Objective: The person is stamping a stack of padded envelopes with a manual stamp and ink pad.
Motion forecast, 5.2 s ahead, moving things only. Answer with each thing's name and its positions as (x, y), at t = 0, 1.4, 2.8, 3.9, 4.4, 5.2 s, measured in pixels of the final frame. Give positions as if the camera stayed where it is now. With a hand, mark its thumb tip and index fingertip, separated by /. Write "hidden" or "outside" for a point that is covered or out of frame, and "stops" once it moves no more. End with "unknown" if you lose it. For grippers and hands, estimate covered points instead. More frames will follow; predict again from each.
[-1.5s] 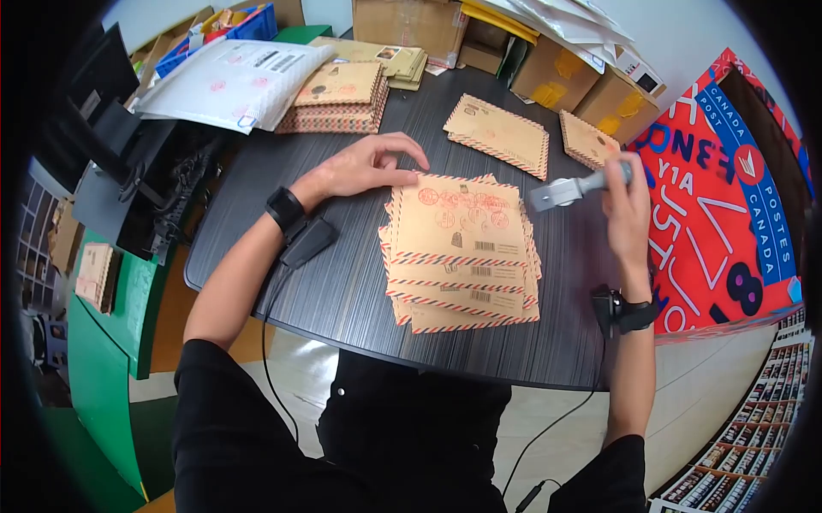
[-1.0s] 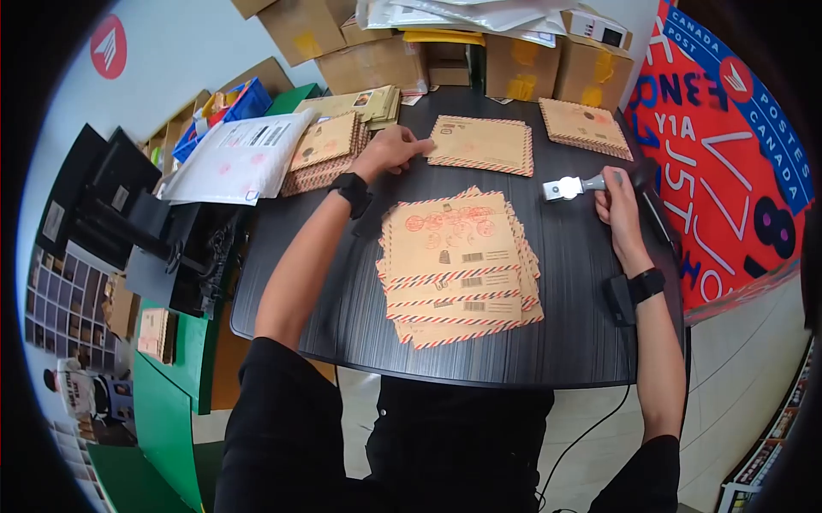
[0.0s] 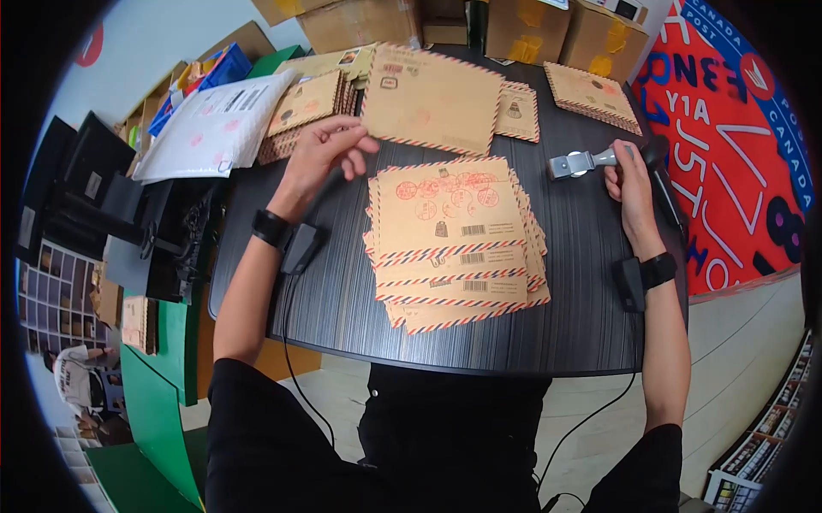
grey-handled metal hand stamp: (588, 162) (593, 152) (587, 162) (588, 160) (439, 185) (592, 161)
kraft airmail envelope with TV drawing: (432, 100) (453, 209) (453, 209) hidden hidden hidden
kraft airmail envelope with balloon drawing: (514, 112) (514, 112) (467, 97) (450, 193) (445, 208) (445, 208)
left hand: (359, 132)/(370, 132) (389, 167)/(399, 155) (424, 97)/(422, 112) (375, 182)/(395, 178) (389, 201)/(406, 171) (438, 115)/(418, 124)
right hand: (619, 141)/(609, 150) (620, 129)/(610, 136) (613, 137)/(605, 146) (614, 133)/(606, 139) (452, 138)/(464, 119) (622, 139)/(612, 144)

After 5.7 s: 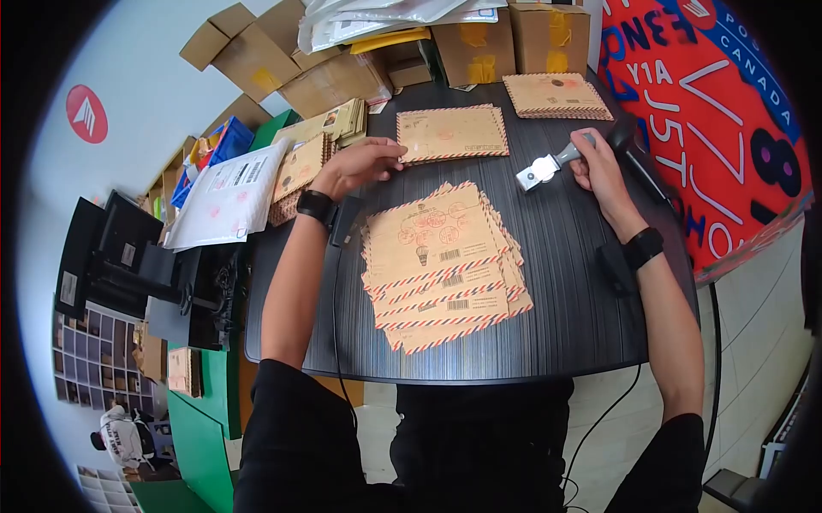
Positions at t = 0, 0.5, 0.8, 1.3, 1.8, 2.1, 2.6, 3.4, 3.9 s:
grey-handled metal hand stamp: (555, 162) (555, 162) (554, 162) (472, 146) (465, 172) (563, 144) (559, 152) (558, 154) (451, 149)
kraft airmail envelope with small sketch: (450, 133) (424, 132) (432, 219) (432, 238) (432, 238) (432, 238) (432, 238) hidden hidden
kraft airmail envelope with small sketch: hidden (454, 135) (454, 135) (454, 135) (454, 135) (454, 135) (453, 136) (431, 243) (434, 249)
left hand: (404, 149)/(401, 158) (379, 162)/(383, 153) (369, 199)/(377, 195) (372, 225)/(380, 214) (373, 234)/(382, 211) (379, 183)/(387, 183) (423, 152)/(403, 144) (372, 214)/(376, 199) (365, 241)/(370, 232)
right hand: (576, 133)/(570, 140) (576, 132)/(570, 140) (574, 132)/(568, 142) (474, 101)/(481, 100) (468, 134)/(478, 136) (583, 122)/(579, 132) (582, 126)/(579, 134) (577, 127)/(574, 134) (447, 112)/(456, 101)

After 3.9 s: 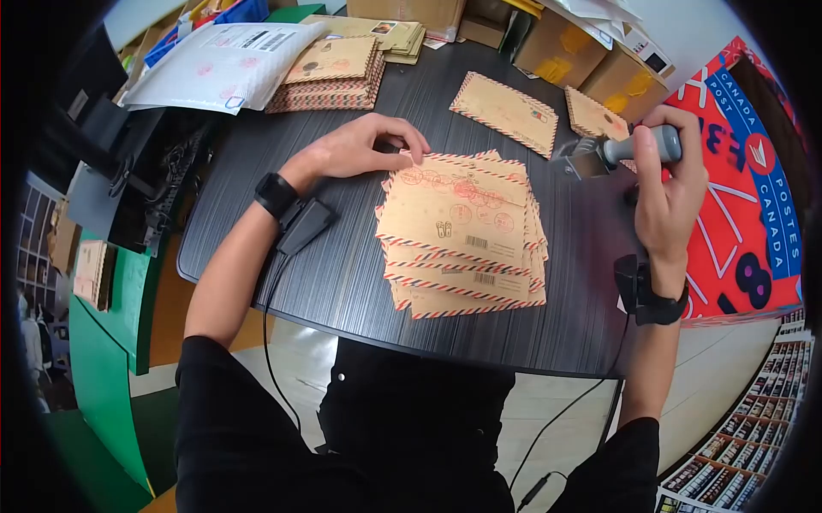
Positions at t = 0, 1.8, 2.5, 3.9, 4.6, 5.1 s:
grey-handled metal hand stamp: (614, 151) hidden (601, 185) (628, 162) (612, 174) (599, 189)
kraft airmail envelope with small sketch: (456, 210) (430, 207) (430, 207) hidden hidden hidden
kraft airmail envelope with coloured drawing: (505, 113) (512, 119) (518, 112) (461, 206) stops
left hand: (407, 172)/(415, 165) (474, 110)/(460, 87) (478, 105)/(465, 85) (411, 156)/(435, 150) (420, 157)/(432, 140) (486, 112)/(456, 95)

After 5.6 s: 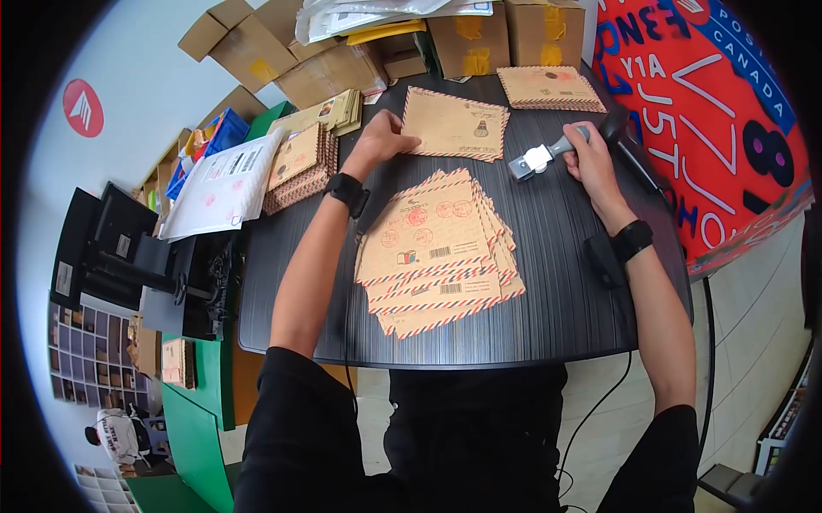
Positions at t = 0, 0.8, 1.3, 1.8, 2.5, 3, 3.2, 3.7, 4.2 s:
grey-handled metal hand stamp: (547, 149) (544, 142) (405, 215) (545, 143) (540, 147) (541, 147) (542, 147) (529, 141) (406, 216)
kraft airmail envelope with balloon drawing: (453, 124) (418, 231) (426, 233) (426, 233) (426, 233) (426, 233) (426, 233) hidden hidden
kraft airmail envelope with coloured drawing: hidden (444, 132) (444, 132) (444, 132) (460, 129) (455, 123) (426, 119) (423, 232) (425, 235)
left hand: (416, 138)/(399, 134) (355, 203)/(353, 207) (367, 214)/(372, 204) (377, 168)/(377, 169) (436, 144)/(401, 131) (421, 128)/(398, 119) (392, 135)/(392, 129) (360, 213)/(378, 207) (356, 216)/(378, 212)

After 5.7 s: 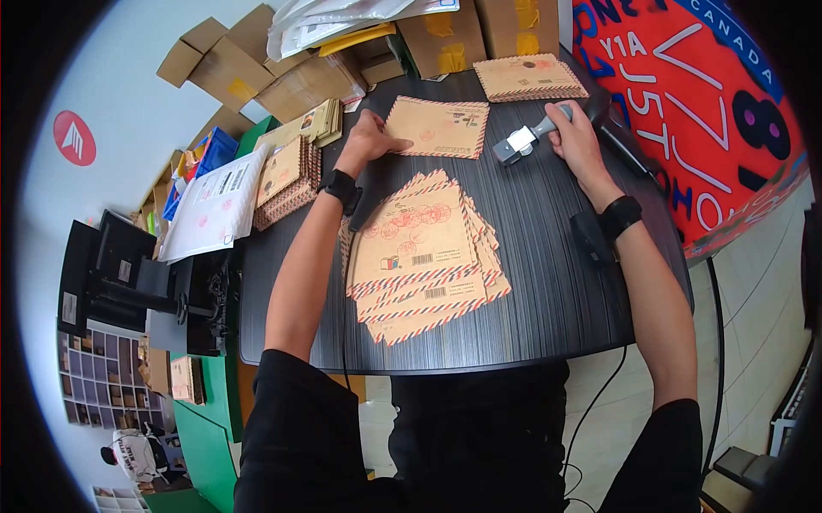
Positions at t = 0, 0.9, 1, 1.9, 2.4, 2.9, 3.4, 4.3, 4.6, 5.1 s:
grey-handled metal hand stamp: (532, 133) hidden hidden (366, 206) (510, 136) (524, 139) (522, 139) (522, 140) (520, 139) (386, 170)
kraft airmail envelope with vehicle drawing: (437, 128) (408, 105) (402, 100) (410, 233) (410, 233) (410, 233) (410, 233) (410, 233) hidden hidden
kraft airmail envelope with balloon drawing: hidden (428, 121) (428, 121) (428, 121) (428, 121) (428, 121) (430, 120) (392, 106) (395, 230) (406, 244)
left hand: (410, 145)/(378, 124) (367, 115)/(366, 123) (355, 124)/(359, 129) (350, 225)/(359, 201) (350, 216)/(357, 202) (398, 135)/(379, 133) (403, 141)/(378, 126) (353, 148)/(351, 148) (342, 203)/(346, 198) (355, 221)/(368, 198)

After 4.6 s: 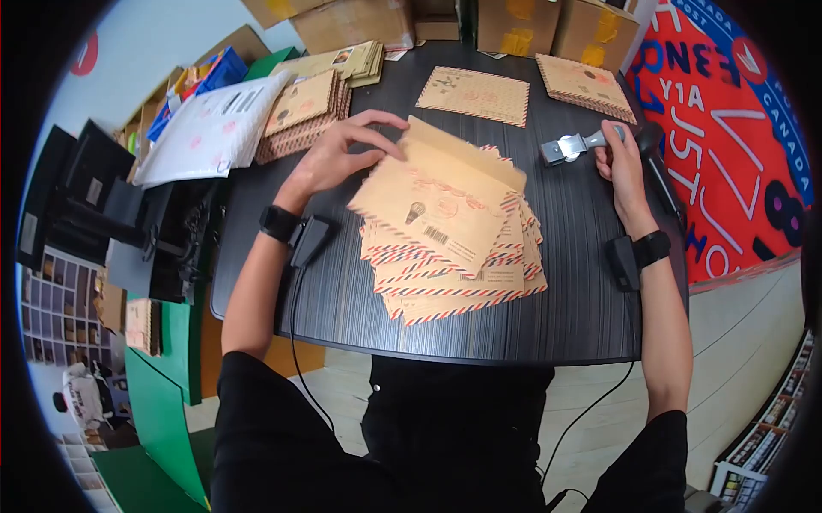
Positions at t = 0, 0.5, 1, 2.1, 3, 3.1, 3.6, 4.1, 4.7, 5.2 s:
grey-handled metal hand stamp: (582, 144) (498, 130) (549, 134) (578, 143) (580, 143) (580, 142) (580, 143) (579, 143) (580, 141) (452, 181)
kraft airmail envelope with balloon drawing: (439, 196) (446, 214) stops
patterned kraft airmail envelope: (474, 95) (474, 95) (474, 95) (480, 97) (481, 95) (482, 96) (458, 72) (438, 171) (451, 204) (451, 204)
left hand: (384, 151)/(391, 147) (393, 176)/(414, 153) (384, 165)/(411, 153) (454, 98)/(430, 92) (461, 98)/(437, 90) (446, 96)/(426, 83) (409, 83)/(416, 83) (389, 118)/(399, 97) (394, 161)/(403, 150) (403, 190)/(419, 162)
right hand: (606, 122)/(599, 129) (497, 98)/(516, 87) (564, 100)/(566, 111) (604, 120)/(598, 127) (605, 118)/(600, 127) (605, 119)/(599, 128) (605, 120)/(600, 128) (605, 121)/(598, 127) (604, 116)/(596, 122) (455, 147)/(465, 130)

